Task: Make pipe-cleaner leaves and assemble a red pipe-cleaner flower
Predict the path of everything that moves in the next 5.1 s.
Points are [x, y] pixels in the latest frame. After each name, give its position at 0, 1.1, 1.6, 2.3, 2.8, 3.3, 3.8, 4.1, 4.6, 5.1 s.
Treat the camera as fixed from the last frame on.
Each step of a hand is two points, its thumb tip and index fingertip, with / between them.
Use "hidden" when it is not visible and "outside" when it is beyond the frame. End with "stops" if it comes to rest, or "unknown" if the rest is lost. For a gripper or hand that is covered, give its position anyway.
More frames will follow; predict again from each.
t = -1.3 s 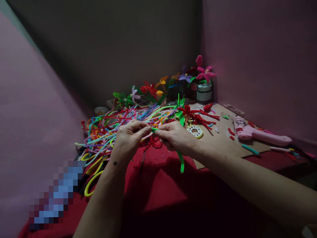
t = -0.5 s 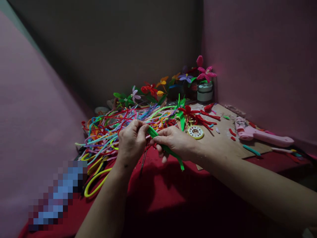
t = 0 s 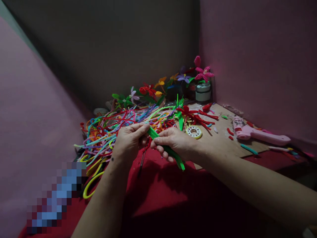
green pipe-cleaner leaf: [165, 146] [159, 140] [155, 140] [156, 134] [154, 135] [154, 136] [154, 137] [153, 137] [156, 135] [156, 141]
left hand: [150, 126]/[150, 133] [152, 125]/[153, 132] [148, 123]/[145, 133] [159, 130]/[150, 141] [159, 132]/[151, 140] [160, 134]/[151, 141] [159, 133]/[150, 140] [157, 133]/[153, 140] [161, 132]/[152, 141] [147, 124]/[145, 129]
right hand: [155, 141]/[152, 146] [158, 144]/[156, 149] [156, 149]/[154, 152] [160, 145]/[154, 148] [162, 145]/[163, 149] [163, 147]/[164, 149] [163, 150]/[166, 155] [162, 153]/[160, 156] [156, 143]/[159, 149] [157, 148]/[159, 152]

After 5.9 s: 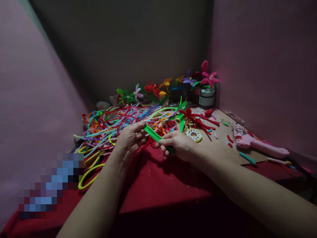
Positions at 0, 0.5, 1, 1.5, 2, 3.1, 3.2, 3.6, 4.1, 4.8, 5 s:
green pipe-cleaner leaf: [157, 137] [156, 135] [159, 133] [163, 143] hidden [161, 134] [161, 134] [160, 137] [163, 137] [162, 127] [163, 128]
left hand: [147, 123]/[143, 128] [157, 128]/[150, 135] [147, 122]/[144, 124] [165, 145]/[166, 143] [167, 147]/[165, 151] [162, 136]/[160, 141] [162, 137]/[161, 141] [161, 139]/[158, 143] [162, 141]/[163, 144] [162, 132]/[162, 133] [164, 132]/[162, 136]
right hand: [159, 143]/[157, 146] [159, 141]/[159, 146] [162, 138]/[162, 142] [166, 146]/[167, 148] [169, 150]/[171, 152] [163, 130]/[163, 132] [163, 131]/[164, 132] [162, 134]/[162, 133] [164, 135]/[164, 137] [163, 133]/[166, 131] [165, 132]/[167, 133]

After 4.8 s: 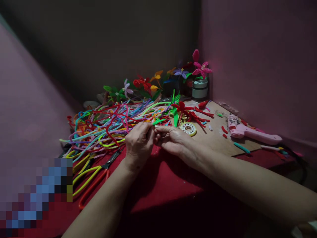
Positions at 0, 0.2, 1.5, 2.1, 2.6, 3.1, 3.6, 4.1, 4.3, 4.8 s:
green pipe-cleaner leaf: [153, 124] [155, 124] [147, 131] [144, 125] [144, 130] [143, 134] [156, 113] [158, 114] [160, 114] [158, 116]
left hand: [153, 129]/[154, 131] [156, 129]/[155, 133] [145, 128]/[148, 127] [151, 128]/[149, 135] [140, 120]/[138, 125] [136, 118]/[134, 120] [160, 133]/[156, 137] [157, 133]/[157, 136] [157, 135]/[157, 136] [157, 137]/[159, 138]
right hand: [155, 130]/[158, 128] [157, 128]/[159, 130] [152, 135]/[154, 144] [149, 132]/[151, 144] [149, 141]/[151, 147] [147, 146]/[147, 150] [157, 126]/[155, 128] [159, 131]/[163, 134] [155, 128]/[158, 133] [155, 128]/[161, 137]

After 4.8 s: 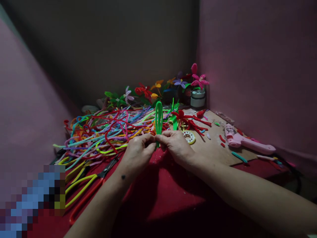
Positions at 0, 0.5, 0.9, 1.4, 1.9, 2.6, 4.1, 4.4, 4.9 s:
green pipe-cleaner leaf: [159, 124] [159, 121] [162, 122] [163, 123] [163, 125] [152, 133] [143, 150] [143, 147] [141, 150]
left hand: [157, 145]/[160, 145] [157, 142]/[159, 144] [156, 140]/[158, 139] [158, 141]/[156, 142] [154, 144]/[161, 144] [149, 128]/[149, 128] [137, 127]/[139, 127] [133, 124]/[137, 127] [134, 124]/[135, 130]
right hand: [156, 135]/[162, 145] [157, 132]/[160, 141] [159, 132]/[161, 138] [160, 132]/[163, 138] [157, 135]/[162, 141] [152, 145]/[159, 152] [150, 159]/[157, 164] [150, 158]/[155, 163] [147, 162]/[157, 166]

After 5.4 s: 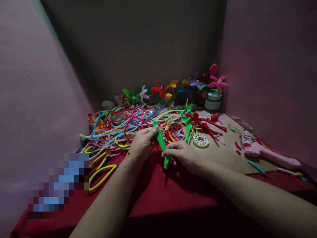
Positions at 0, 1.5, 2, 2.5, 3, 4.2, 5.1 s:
green pipe-cleaner leaf: [162, 143] [168, 146] [164, 144] [164, 146] [166, 139] [169, 141] [173, 147]
left hand: [159, 126]/[162, 132] [165, 129]/[159, 138] [157, 124]/[153, 132] [156, 125]/[153, 134] [173, 139]/[166, 148] [168, 132]/[161, 140] [168, 130]/[166, 132]
right hand: [164, 153]/[164, 160] [165, 147]/[165, 154] [164, 149]/[161, 155] [164, 152]/[163, 160] [166, 146]/[169, 156] [168, 145]/[170, 150] [168, 141]/[169, 146]

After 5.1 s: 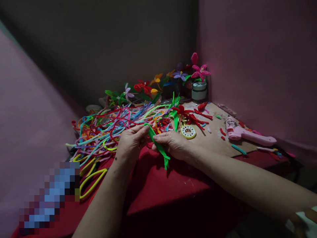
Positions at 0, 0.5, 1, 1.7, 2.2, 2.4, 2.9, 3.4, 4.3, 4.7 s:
green pipe-cleaner leaf: [158, 143] [159, 147] [162, 146] [154, 140] [157, 129] [160, 124] [164, 127] [165, 128] [165, 131] [166, 132]
left hand: [150, 128]/[150, 130] [150, 127]/[148, 130] [154, 128]/[153, 134] [153, 131]/[147, 139] [152, 129]/[153, 132] [163, 137]/[163, 138] [164, 141]/[164, 145] [165, 140]/[164, 145] [167, 140]/[163, 149] [165, 141]/[162, 149]
right hand: [153, 139]/[154, 144] [151, 144]/[152, 146] [153, 142]/[155, 144] [152, 145]/[154, 147] [154, 134]/[153, 136] [158, 130]/[156, 129] [160, 126]/[162, 129] [161, 126]/[164, 130] [162, 122]/[164, 124] [170, 113]/[170, 114]

